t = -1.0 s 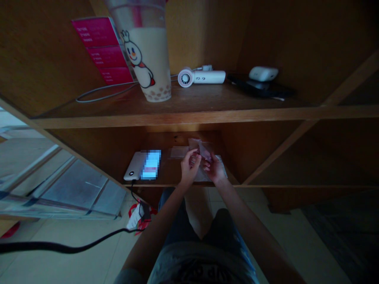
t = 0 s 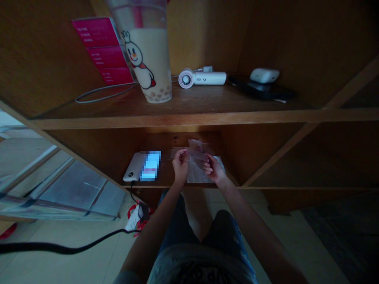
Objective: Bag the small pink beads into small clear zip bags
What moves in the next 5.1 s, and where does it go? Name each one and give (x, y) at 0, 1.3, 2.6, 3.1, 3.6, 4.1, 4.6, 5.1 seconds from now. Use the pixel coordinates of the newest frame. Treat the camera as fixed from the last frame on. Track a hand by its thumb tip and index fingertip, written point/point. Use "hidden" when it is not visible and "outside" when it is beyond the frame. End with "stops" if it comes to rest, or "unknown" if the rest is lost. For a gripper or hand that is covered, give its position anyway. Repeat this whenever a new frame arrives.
small clear zip bag: (195, 155) (175, 151) (178, 149) stops
left hand: (187, 153)/(188, 151) (173, 153)/(171, 151) (175, 156)/(173, 153) (183, 153)/(178, 146) (189, 152)/(184, 146) (195, 152)/(196, 150) (196, 143)/(197, 143) (193, 141)/(191, 140)
right hand: (207, 154)/(209, 160) (202, 150)/(204, 155) (200, 153)/(202, 154) (201, 152)/(203, 154) (204, 150)/(204, 152) (216, 145)/(212, 150) (214, 146)/(210, 150) (208, 148)/(205, 149)

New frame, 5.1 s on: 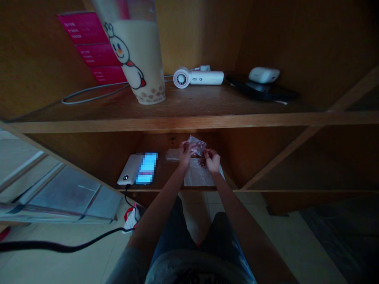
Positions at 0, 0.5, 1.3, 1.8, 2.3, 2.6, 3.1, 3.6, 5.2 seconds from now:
small clear zip bag: (197, 146) (196, 147) (197, 147) (202, 147) (203, 146) (204, 145) (201, 146) (204, 145) (215, 144)
left hand: (190, 143)/(188, 142) (192, 145)/(187, 142) (203, 149)/(198, 147) (202, 150)/(203, 149) (200, 151)/(201, 150) (200, 152)/(202, 151) (201, 152)/(203, 152) (206, 154)/(208, 153) (213, 156)/(214, 144)
right hand: (205, 150)/(203, 151) (204, 152)/(206, 147) (206, 151)/(203, 150) (204, 152)/(202, 151) (207, 151)/(206, 152) (211, 151)/(210, 152) (207, 151)/(205, 152) (208, 149)/(205, 150) (222, 146)/(216, 147)

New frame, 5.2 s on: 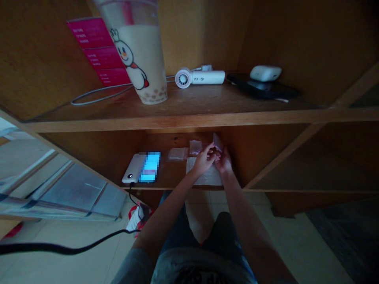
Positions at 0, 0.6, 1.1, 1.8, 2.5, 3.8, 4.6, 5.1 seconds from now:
small clear zip bag: (217, 144) (215, 144) (217, 144) (199, 141) (175, 149) (176, 150) stops
left hand: (215, 155)/(216, 143) (216, 155)/(218, 144) (217, 154)/(218, 143) (195, 146)/(196, 144) (173, 154)/(170, 152) stops
right hand: (225, 145)/(218, 147) (222, 145)/(217, 150) (223, 147)/(220, 150) (218, 146)/(217, 150) (207, 149)/(208, 158) (198, 155)/(201, 156) (206, 150)/(207, 154) (214, 146)/(212, 152)

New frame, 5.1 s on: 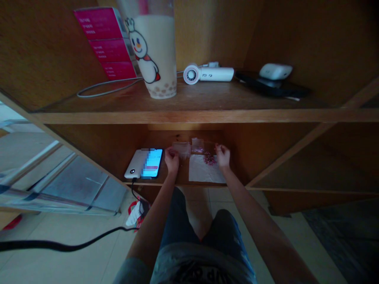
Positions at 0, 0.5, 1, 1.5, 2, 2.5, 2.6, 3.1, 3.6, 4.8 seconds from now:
left hand: (176, 153)/(173, 148) (176, 153)/(173, 149) (172, 152)/(170, 149) (172, 153)/(170, 149) (174, 153)/(171, 147) (182, 158)/(185, 141) (182, 158)/(189, 142) (181, 161)/(192, 140) (186, 158)/(193, 143) (194, 155)/(192, 139)
right hand: (217, 144)/(214, 150) (190, 160)/(189, 161) (183, 160)/(185, 159) (188, 159)/(188, 159) (212, 157)/(211, 158) (214, 157)/(212, 157) (214, 157)/(212, 158) (215, 156)/(212, 157) (215, 156)/(213, 157) (217, 153)/(215, 155)

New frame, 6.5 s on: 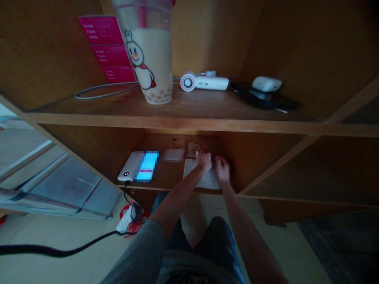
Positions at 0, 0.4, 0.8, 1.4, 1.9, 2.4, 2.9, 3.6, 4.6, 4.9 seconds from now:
small clear zip bag: (205, 152) (213, 148) (208, 156) (208, 156) (211, 153) (207, 152) (209, 152) (208, 153) (209, 156) (203, 155)
left hand: (210, 157)/(209, 154) (212, 150)/(213, 151) (201, 152)/(205, 153) (211, 161)/(208, 154) (208, 155)/(204, 149) (207, 154)/(201, 146) (215, 158)/(213, 157) (209, 158)/(211, 160) (206, 162)/(207, 158) (198, 162)/(199, 157)
right hand: (218, 157)/(214, 160) (220, 156)/(217, 157) (221, 156)/(215, 156) (218, 158)/(217, 158) (216, 159)/(215, 159) (213, 160)/(210, 160) (212, 162)/(211, 161) (213, 159)/(210, 160) (221, 158)/(218, 159) (217, 154)/(212, 161)

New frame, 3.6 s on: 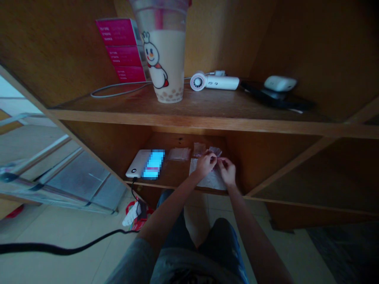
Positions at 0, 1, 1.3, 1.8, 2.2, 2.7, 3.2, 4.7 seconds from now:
small clear zip bag: (215, 153) (215, 156) (209, 155) (208, 156) (208, 161) (207, 161) (207, 159) (205, 162)
left hand: (215, 158)/(218, 160) (212, 162)/(213, 158) (204, 161)/(206, 157) (201, 162)/(203, 158) (204, 165)/(205, 160) (200, 167)/(199, 160) (198, 162)/(196, 153) (200, 159)/(202, 157)
right hand: (219, 160)/(217, 160) (227, 159)/(224, 159) (224, 155)/(219, 162) (225, 157)/(222, 159) (214, 159)/(212, 161) (213, 160)/(210, 161) (214, 159)/(209, 156) (211, 157)/(210, 163)

